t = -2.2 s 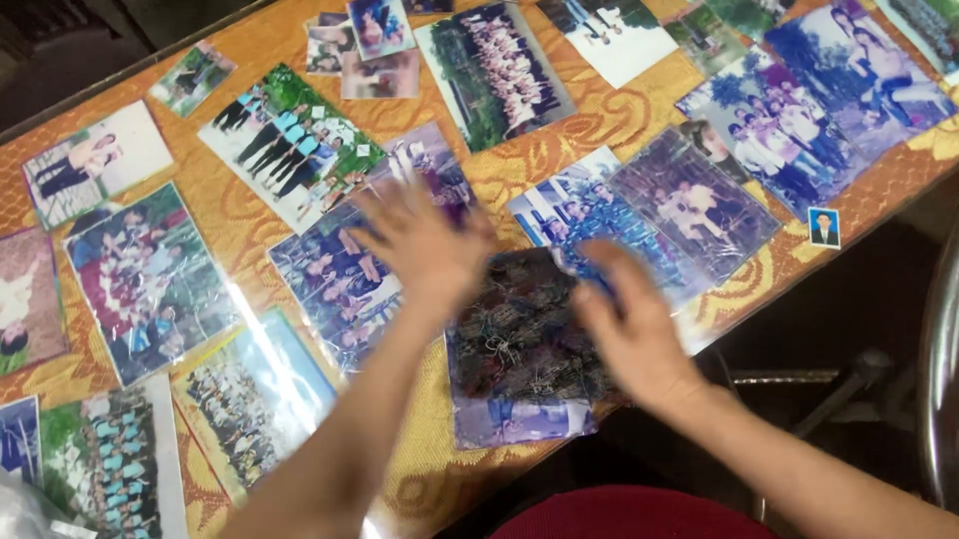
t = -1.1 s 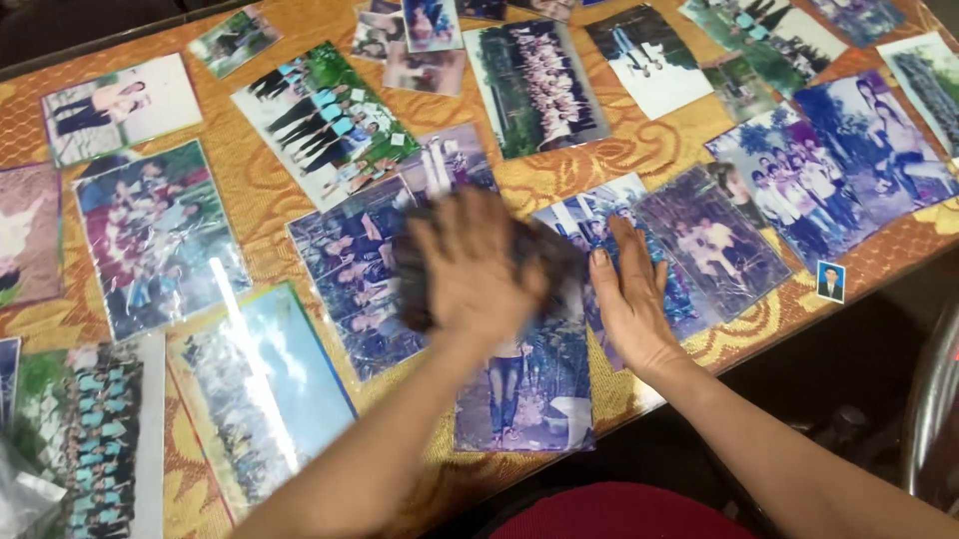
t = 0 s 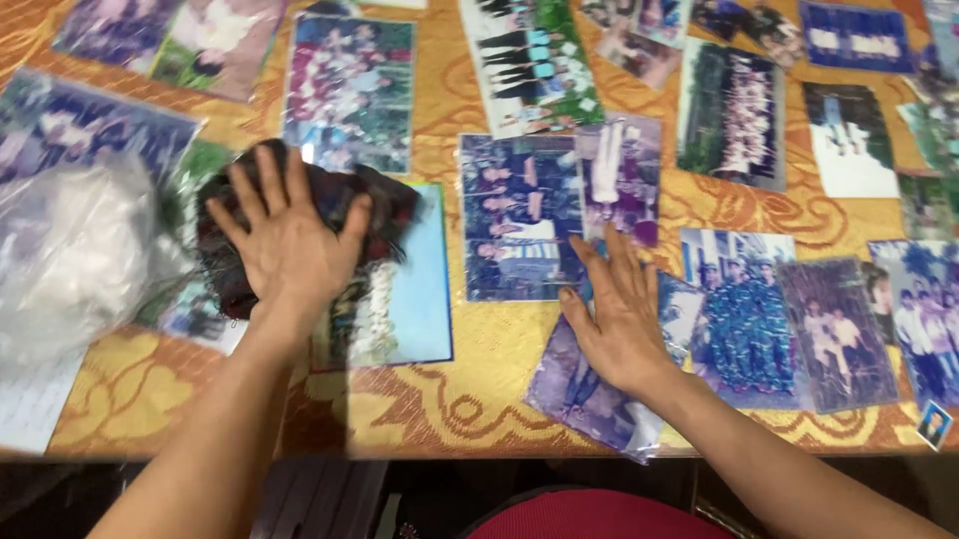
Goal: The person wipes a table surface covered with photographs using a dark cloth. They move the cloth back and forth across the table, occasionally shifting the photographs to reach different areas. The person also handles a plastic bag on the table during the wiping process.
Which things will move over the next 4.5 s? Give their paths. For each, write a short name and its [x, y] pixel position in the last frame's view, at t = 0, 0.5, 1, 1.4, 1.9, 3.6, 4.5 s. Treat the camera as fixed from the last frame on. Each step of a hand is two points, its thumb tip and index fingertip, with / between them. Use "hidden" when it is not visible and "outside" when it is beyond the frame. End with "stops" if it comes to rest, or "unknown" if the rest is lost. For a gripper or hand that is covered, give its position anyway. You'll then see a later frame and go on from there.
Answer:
dark patterned cloth: [300, 225] [657, 237] [756, 271] [781, 144] [895, 154] outside outside
left hand: [369, 196]/[292, 148] [739, 191]/[658, 161] [768, 175]/[726, 122] [814, 173]/[724, 115] [773, 217]/[707, 128] [868, 316]/[879, 202] [867, 312]/[876, 202]
right hand: [567, 293]/[573, 242] [708, 270]/[729, 228] [745, 262]/[780, 213] [772, 136]/[789, 88] [906, 151]/[930, 125] outside outside

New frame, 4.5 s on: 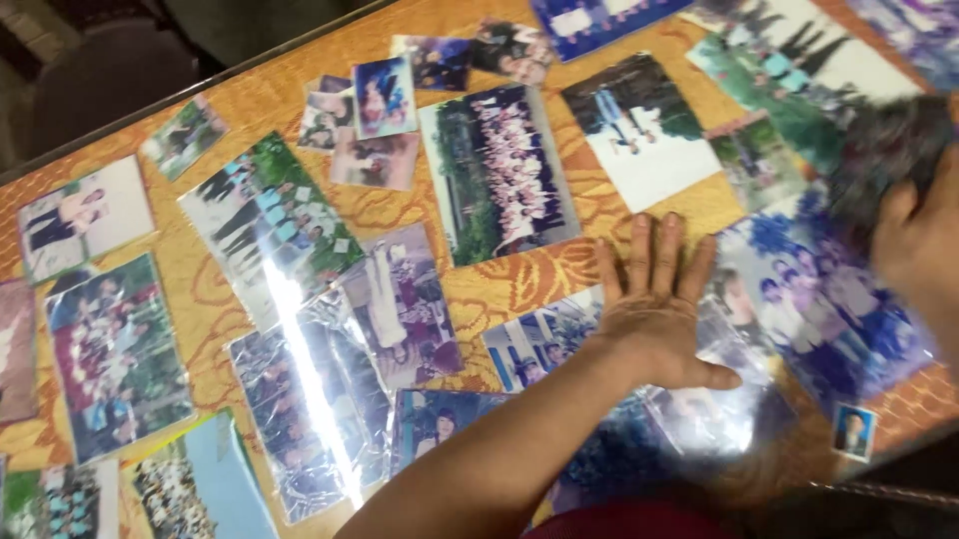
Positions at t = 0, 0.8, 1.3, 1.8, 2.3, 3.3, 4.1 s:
dark patterned cloth: [896, 172] [907, 314] [697, 327] [446, 463] [626, 173] hidden [728, 345]
left hand: [737, 387]/[708, 236] [620, 390]/[611, 304] [531, 439]/[509, 364] [370, 403]/[310, 361] [416, 471]/[310, 373] [403, 453]/[305, 373] [367, 451]/[297, 380]
right hand: [900, 210]/[958, 174] [887, 336]/[954, 306] [672, 346]/[722, 293] [449, 477]/[416, 423] [594, 194]/[646, 144] unknown

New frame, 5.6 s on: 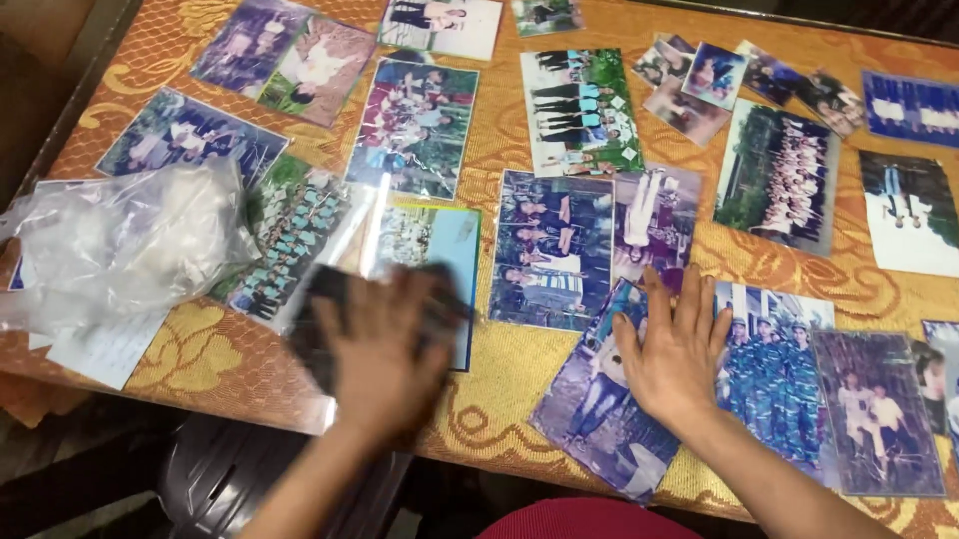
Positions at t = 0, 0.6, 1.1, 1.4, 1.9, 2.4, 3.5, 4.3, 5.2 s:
dark patterned cloth: [375, 337] [554, 375] [341, 277] [446, 213] [564, 175] [530, 183] [601, 287] [667, 110] [803, 290]
left hand: [449, 346]/[426, 280] [623, 442]/[631, 369] [414, 274]/[389, 224] [521, 218]/[485, 168] [612, 211]/[624, 162] [586, 184]/[570, 126] [599, 169]/[572, 146] [548, 180]/[478, 139] [557, 195]/[491, 148]
right hand: [620, 316]/[648, 274] [639, 306]/[649, 271] [643, 301]/[652, 264] [677, 280]/[702, 246] [684, 264]/[698, 241] [673, 266]/[710, 236] [617, 277]/[644, 229] [653, 112]/[684, 71] [805, 299]/[809, 265]

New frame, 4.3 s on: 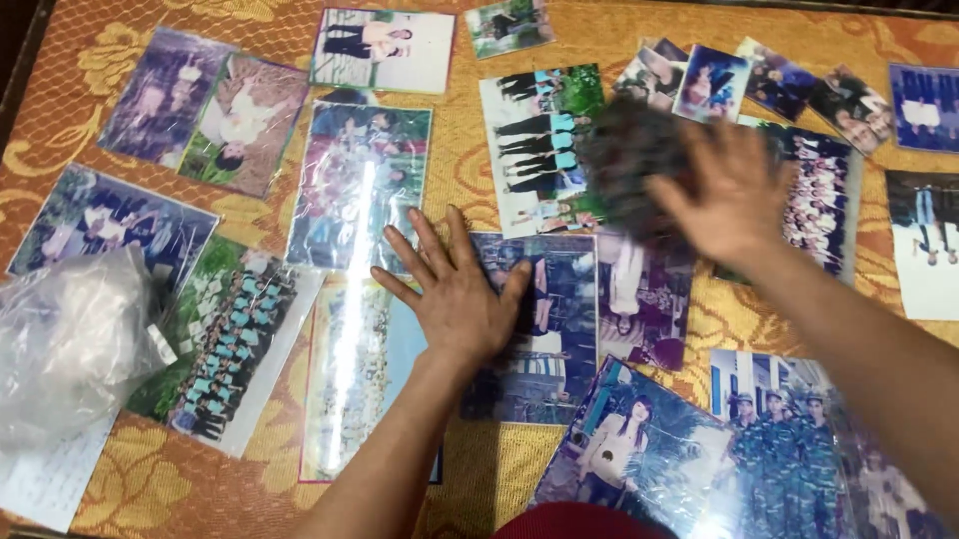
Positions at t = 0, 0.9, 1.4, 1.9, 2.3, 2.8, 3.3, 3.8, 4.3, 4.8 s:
dark patterned cloth: [667, 172] [847, 396] [654, 472] outside outside [513, 473] [272, 500] [318, 348] [374, 174] [350, 311]
left hand: [529, 258]/[448, 210] [541, 270]/[465, 215] [546, 270]/[467, 218] [542, 265]/[464, 212] [517, 283]/[451, 220] [481, 422]/[431, 343] [298, 448]/[251, 400] [428, 347]/[386, 291] [468, 175]/[432, 130] [439, 363]/[428, 292]
right hand: [649, 180]/[686, 122] [833, 398]/[837, 356] [644, 475]/[676, 407] outside outside/[646, 538] [538, 460]/[549, 411] [505, 390]/[508, 335] [510, 379]/[513, 319] [512, 374]/[517, 316] [497, 338]/[497, 289]

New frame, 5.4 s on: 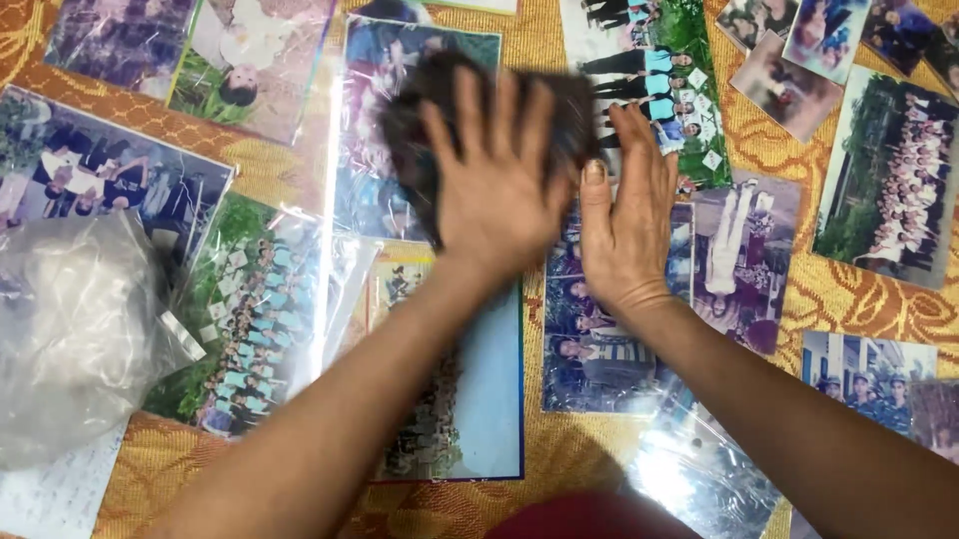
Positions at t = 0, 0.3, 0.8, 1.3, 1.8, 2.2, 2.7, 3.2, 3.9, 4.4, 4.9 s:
dark patterned cloth: [487, 142] [383, 128] [326, 434] outside outside outside [300, 414] [188, 168] outside outside outside
clear plastic bag with white contents: [78, 332] [78, 332] [78, 332] [78, 332] [123, 235] [637, 226] stops
left hand: [566, 166]/[533, 84] [452, 160]/[440, 88] [424, 391]/[370, 317] [363, 455]/[240, 393] [219, 262]/[88, 236] [477, 406]/[397, 306] [382, 348]/[346, 288] [251, 118]/[205, 64] [450, 491]/[336, 427] outside/[596, 462] [687, 527]/[632, 431]
right hand: [596, 169]/[613, 111] [602, 168]/[605, 120] [530, 305]/[552, 231] [422, 487]/[435, 378] [423, 534]/[422, 411] [431, 483]/[423, 388] [414, 388]/[391, 317] [402, 383]/[408, 289] [456, 385]/[438, 308] [593, 489]/[572, 421] [612, 466]/[606, 404]

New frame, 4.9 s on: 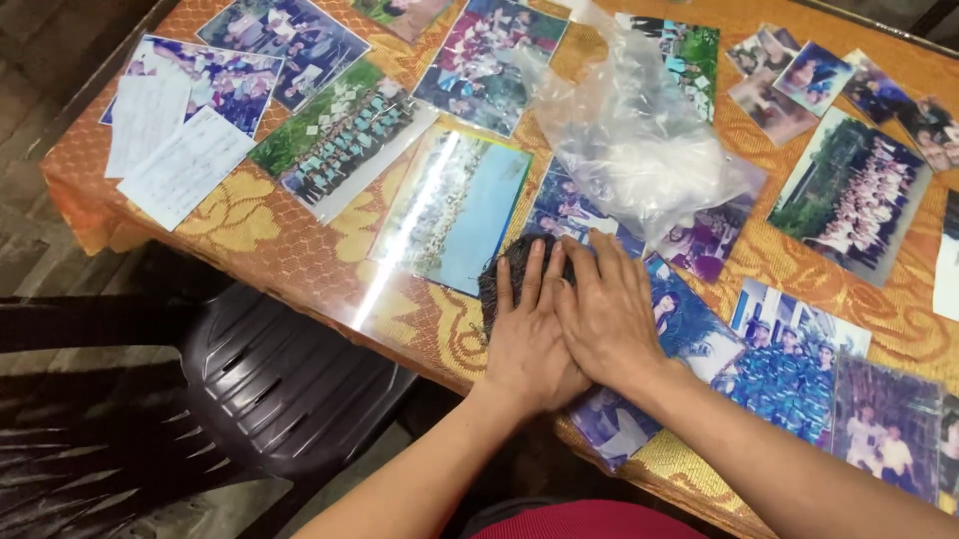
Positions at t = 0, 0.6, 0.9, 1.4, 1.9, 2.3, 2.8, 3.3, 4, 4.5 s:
dark patterned cloth: [532, 292] [249, 222] [142, 174] [129, 67] [296, 110] outside [375, 173] [352, 223] [499, 293] [693, 370]
left hand: [609, 346]/[584, 269] [339, 237]/[290, 188] [236, 186]/[179, 152] [218, 67]/[158, 41] [399, 161]/[373, 94] [333, 41]/outside [439, 237]/[450, 179] [307, 189]/[262, 154] [344, 204]/[290, 160] [456, 237]/[412, 189]
right hand: [561, 287]/[567, 239] [338, 237]/[338, 184] [291, 194]/[290, 153] [308, 104]/[327, 80] [367, 61]/[385, 60] [373, 65]/[394, 56] [438, 107]/[444, 104] [338, 283]/[309, 223] [440, 338]/[440, 264] [627, 392]/[646, 326]

